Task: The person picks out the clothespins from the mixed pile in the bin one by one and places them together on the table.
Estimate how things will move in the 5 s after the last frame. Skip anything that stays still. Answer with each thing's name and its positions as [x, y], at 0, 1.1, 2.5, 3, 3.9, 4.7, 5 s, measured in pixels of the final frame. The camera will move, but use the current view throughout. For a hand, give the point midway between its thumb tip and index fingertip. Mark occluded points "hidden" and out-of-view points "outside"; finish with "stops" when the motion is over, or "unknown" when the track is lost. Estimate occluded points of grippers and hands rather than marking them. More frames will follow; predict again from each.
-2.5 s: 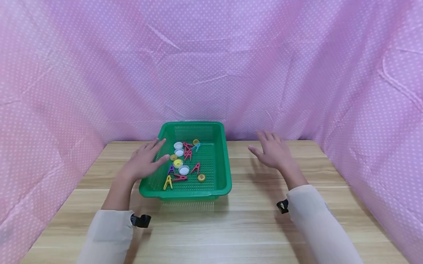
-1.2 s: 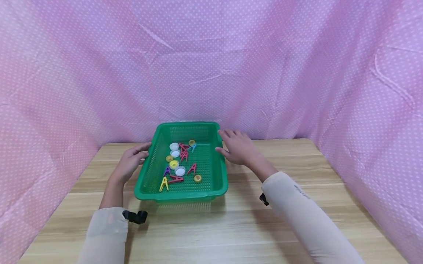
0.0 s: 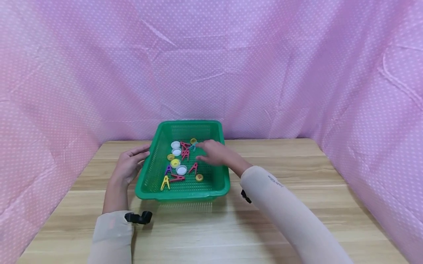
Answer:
red clothespin: [194, 168] [193, 168] [194, 168] [193, 169] [194, 158] [209, 139] [222, 136]
right hand: [193, 153] [189, 172] [192, 171] [192, 170] [192, 159] [209, 143] [221, 140]

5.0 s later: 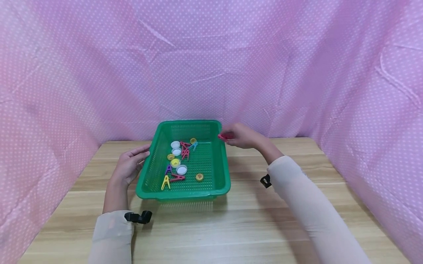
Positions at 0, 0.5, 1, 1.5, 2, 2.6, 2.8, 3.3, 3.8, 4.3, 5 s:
red clothespin: [223, 137] [239, 143] [254, 147] [270, 149] [281, 151] [287, 152] stops
right hand: [222, 141] [238, 145] [254, 149] [270, 151] [279, 152] [284, 153] [284, 154] [285, 154] [284, 144] [275, 135] [250, 124]

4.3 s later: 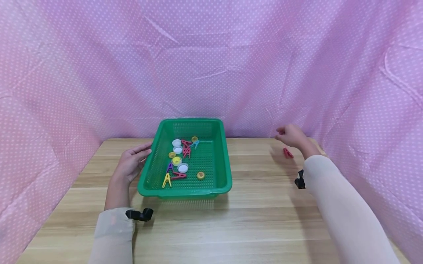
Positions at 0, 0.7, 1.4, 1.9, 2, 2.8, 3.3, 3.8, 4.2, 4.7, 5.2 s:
right hand: [276, 134] [251, 123] [221, 116] [204, 118] [200, 119] [182, 127] [182, 135] [180, 142] [181, 147] [180, 150] [181, 156]

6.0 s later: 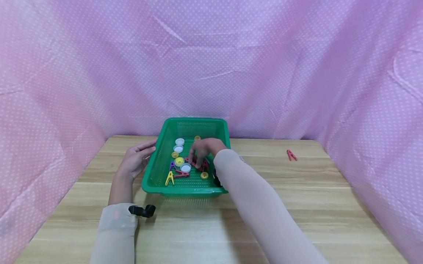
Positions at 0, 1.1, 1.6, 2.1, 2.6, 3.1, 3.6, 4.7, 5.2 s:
red clothespin: [189, 161] [189, 161] [189, 160] [189, 159] [189, 159] [186, 154] [183, 143] [203, 130] [219, 129]
right hand: [190, 166] [187, 163] [187, 161] [187, 161] [187, 161] [185, 155] [181, 145] [202, 132] [218, 131]

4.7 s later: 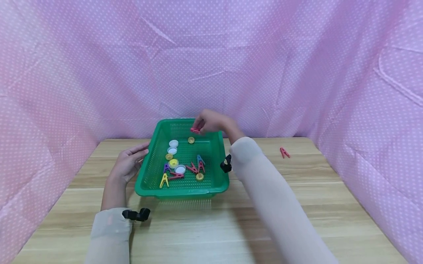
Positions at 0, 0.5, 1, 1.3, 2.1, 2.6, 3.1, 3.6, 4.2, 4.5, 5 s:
red clothespin: [196, 131] [211, 130] [226, 128] [239, 129] [262, 136] [269, 141] [271, 146] [273, 150] stops
right hand: [194, 132] [210, 131] [227, 130] [239, 130] [263, 139] [269, 144] [271, 150] [271, 154] [272, 154] [274, 151] [272, 157]

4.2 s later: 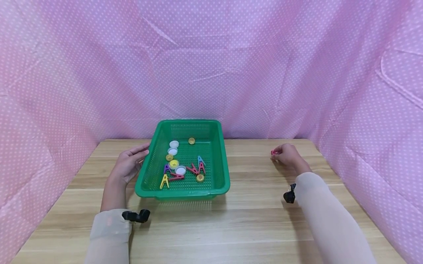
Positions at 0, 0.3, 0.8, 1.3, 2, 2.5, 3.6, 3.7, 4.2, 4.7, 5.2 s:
right hand: [273, 156] [275, 153] [273, 159] [274, 156] [253, 141] [234, 136] [203, 144] [201, 146] [196, 156] [196, 161] [197, 163]

